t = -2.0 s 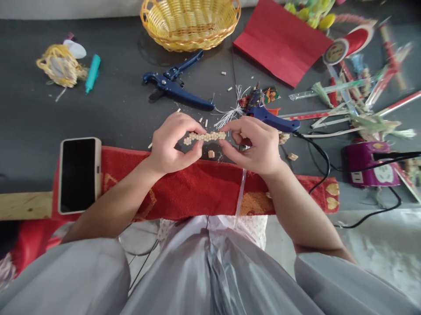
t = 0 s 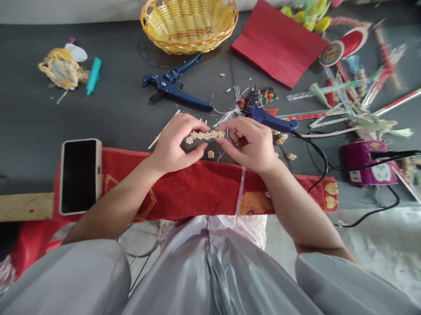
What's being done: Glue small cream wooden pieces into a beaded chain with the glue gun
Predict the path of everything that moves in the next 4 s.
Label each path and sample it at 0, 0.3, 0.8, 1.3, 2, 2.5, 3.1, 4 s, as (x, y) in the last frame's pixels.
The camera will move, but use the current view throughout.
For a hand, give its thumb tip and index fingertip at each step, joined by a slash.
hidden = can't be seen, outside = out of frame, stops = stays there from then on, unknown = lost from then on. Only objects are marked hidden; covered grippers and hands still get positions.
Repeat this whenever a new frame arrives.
cream wooden beaded chain: (203, 136) (203, 136) (205, 131) (209, 127) (206, 132) (206, 131) (206, 132) (207, 134)
small cream wooden piece: (220, 134) (220, 134) (222, 131) (226, 127) (223, 131) (224, 130) (223, 131) (225, 133)
left hand: (205, 142)/(209, 133) (205, 144)/(208, 133) (200, 138)/(201, 127) (197, 134)/(198, 124) (200, 135)/(201, 129) (199, 135)/(198, 127) (200, 136)/(200, 130) (202, 137)/(202, 131)
right hand: (217, 139)/(217, 133) (217, 139)/(216, 133) (219, 135)/(218, 130) (223, 131)/(222, 126) (221, 135)/(219, 130) stops

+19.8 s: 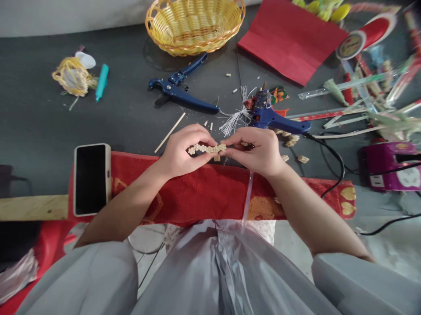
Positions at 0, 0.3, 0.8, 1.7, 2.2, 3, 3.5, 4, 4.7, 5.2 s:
cream wooden beaded chain: (205, 149) (205, 149) (205, 149) (205, 149) (205, 149) (205, 147) (205, 147) (204, 147) (205, 143) (205, 139)
small cream wooden piece: (222, 147) (222, 147) (222, 148) (223, 148) (223, 148) (224, 147) (223, 146) (223, 146) (224, 143) (225, 136)
left hand: (215, 151)/(214, 148) (215, 151)/(214, 147) (215, 151)/(214, 148) (215, 151)/(214, 148) (214, 152)/(214, 148) (216, 151)/(215, 146) (215, 150)/(214, 146) (216, 150)/(214, 146) (219, 149)/(213, 144) (217, 145)/(212, 138)
right hand: (219, 151)/(221, 149) (218, 151)/(222, 149) (218, 151)/(222, 149) (218, 151)/(223, 150) (218, 151)/(223, 150) (217, 153)/(222, 149) (218, 152)/(222, 148) (220, 150)/(222, 147) (221, 149)/(223, 145) (224, 142)/(225, 138)

